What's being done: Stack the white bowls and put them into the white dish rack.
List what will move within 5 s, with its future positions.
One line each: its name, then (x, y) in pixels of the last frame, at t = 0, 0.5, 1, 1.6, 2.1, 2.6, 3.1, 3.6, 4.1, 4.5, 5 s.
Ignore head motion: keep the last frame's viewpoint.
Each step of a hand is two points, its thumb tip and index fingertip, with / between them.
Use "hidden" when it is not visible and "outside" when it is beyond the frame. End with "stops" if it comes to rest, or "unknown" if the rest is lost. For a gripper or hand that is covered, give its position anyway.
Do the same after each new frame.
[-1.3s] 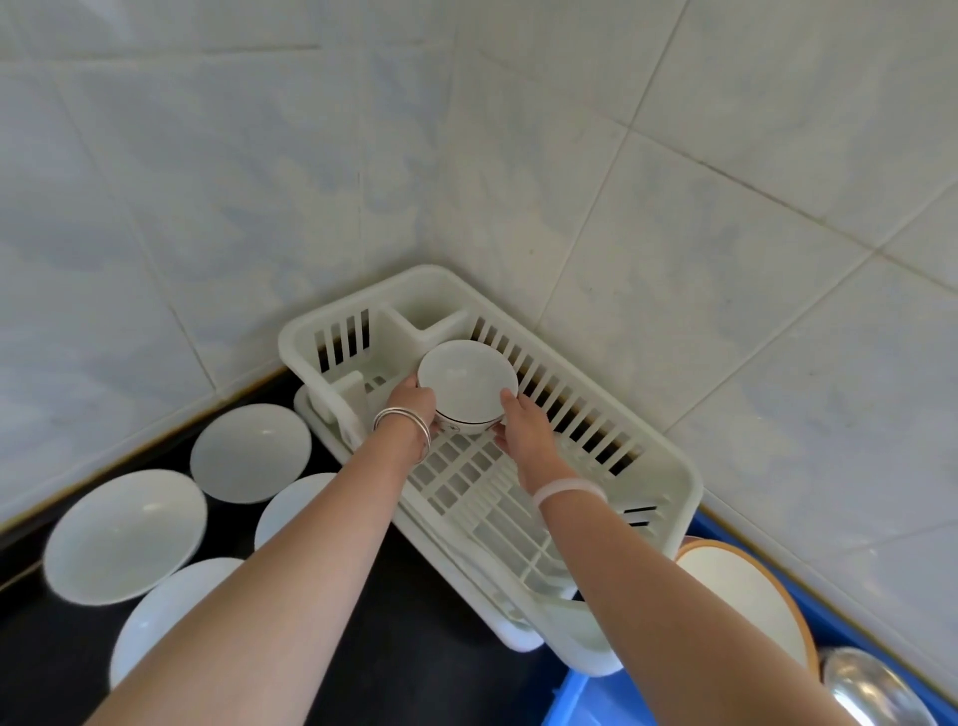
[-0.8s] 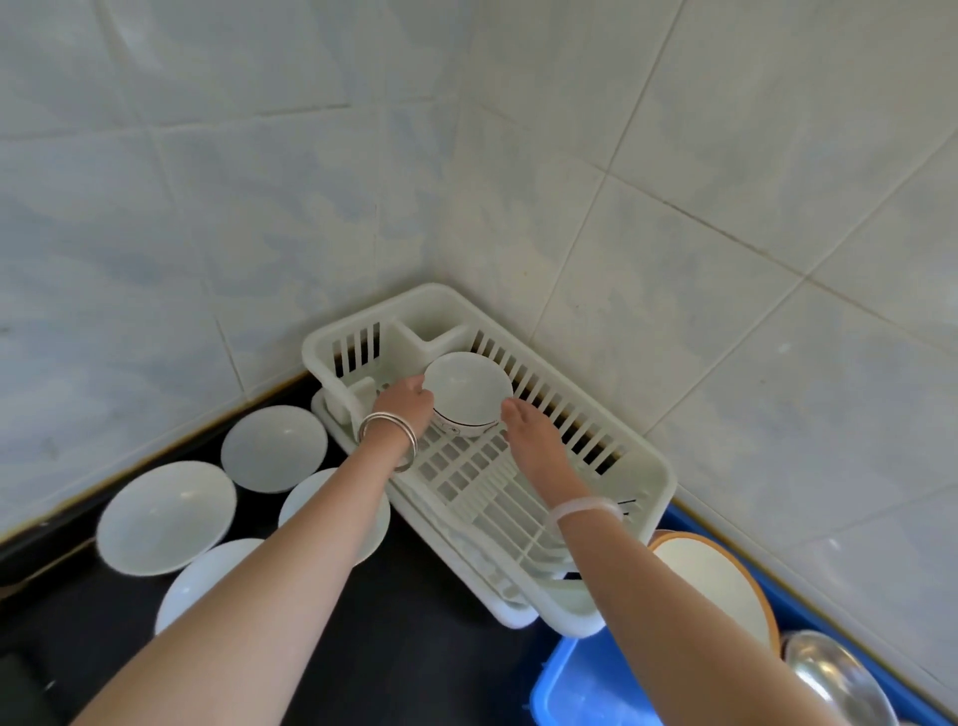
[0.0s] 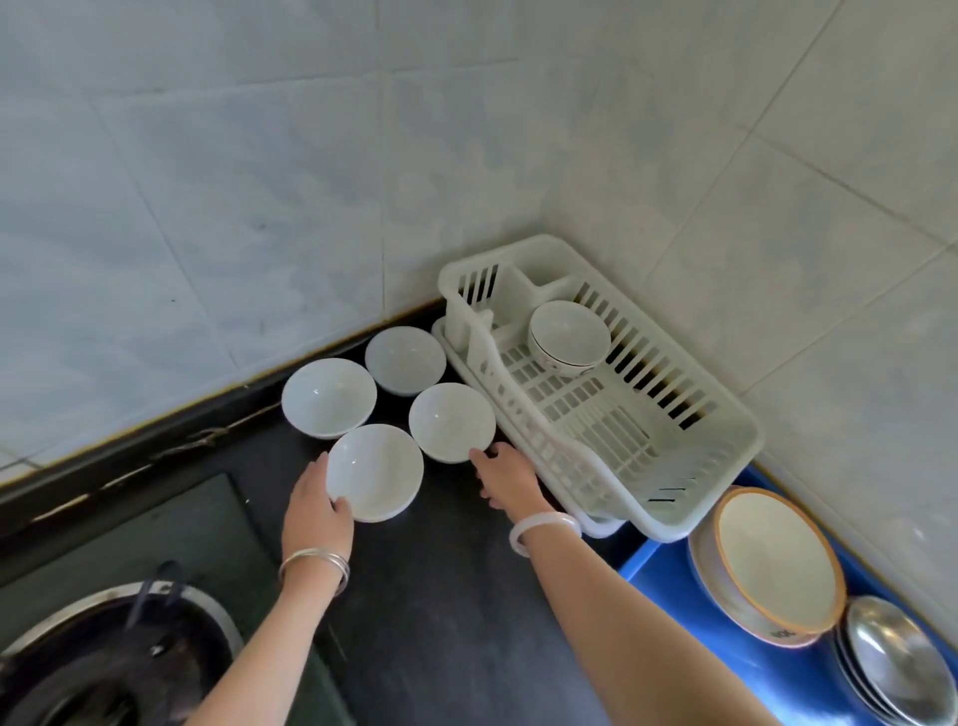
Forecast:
white bowl: (374, 472) (344, 485) (340, 501) (354, 496) (388, 458) (588, 391) (623, 426) (621, 428) (622, 426) stops
white bowl: (452, 422) (431, 431) (343, 477) (350, 482) (384, 446) (592, 375) (630, 413) stops
left hand: (342, 499)/(328, 454) (315, 513)/(306, 476) (298, 495)/(305, 479) (320, 505)/(314, 481) (343, 458)/(339, 435) (548, 375)/(557, 364) (587, 415)/(596, 408) (587, 418)/(595, 403) (595, 407)/(601, 403) (507, 391)/(514, 374) (308, 439)/(277, 405)
right hand: (471, 452)/(478, 459) (470, 463)/(467, 453) (413, 473)/(403, 486) (401, 477)/(404, 472) (435, 449)/(430, 420) (627, 372)/(620, 375) (652, 390)/(652, 410) (662, 396)/(670, 422) (664, 393)/(664, 407) (583, 388)/(573, 389) (417, 400)/(425, 404)

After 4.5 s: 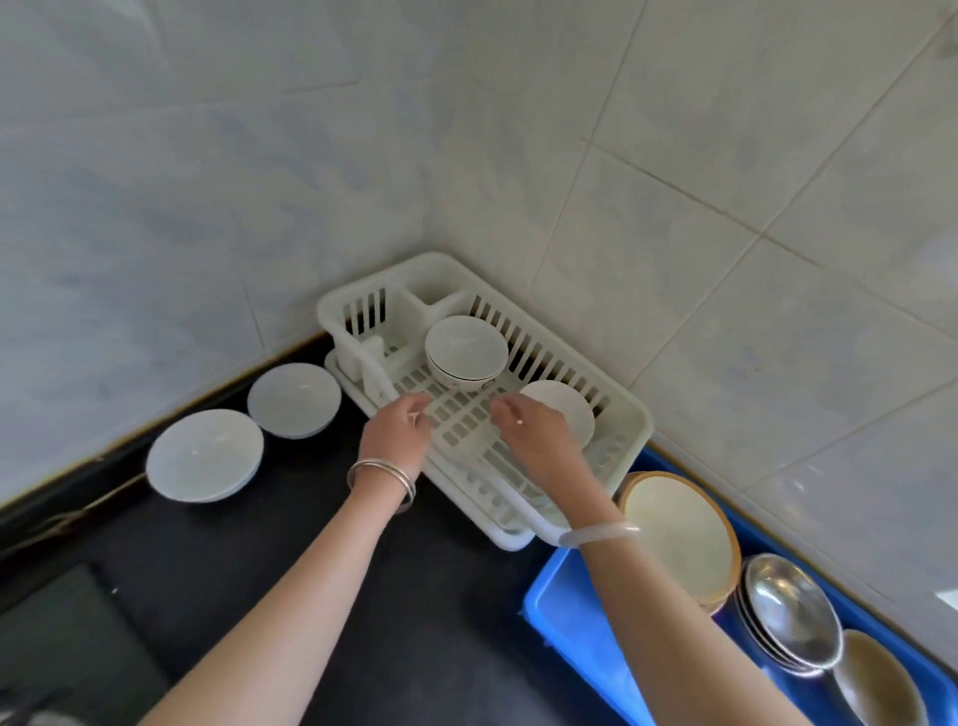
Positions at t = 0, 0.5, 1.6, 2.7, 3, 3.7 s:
white bowl: (205, 455) (205, 455) (209, 470) (239, 422) (377, 359) (469, 416)
white bowl: (293, 400) (293, 400) (199, 424) (234, 407) (373, 347) (470, 407)
left hand: (420, 410)/(427, 391) (206, 486)/(166, 454) (163, 480)/(165, 469) (171, 418)/(169, 405) (316, 344)/(323, 334) (426, 396)/(441, 394)
right hand: (495, 399)/(489, 400) (330, 428)/(342, 431) (248, 426)/(246, 430) (278, 410)/(280, 385) (414, 361)/(407, 342) (491, 436)/(502, 421)

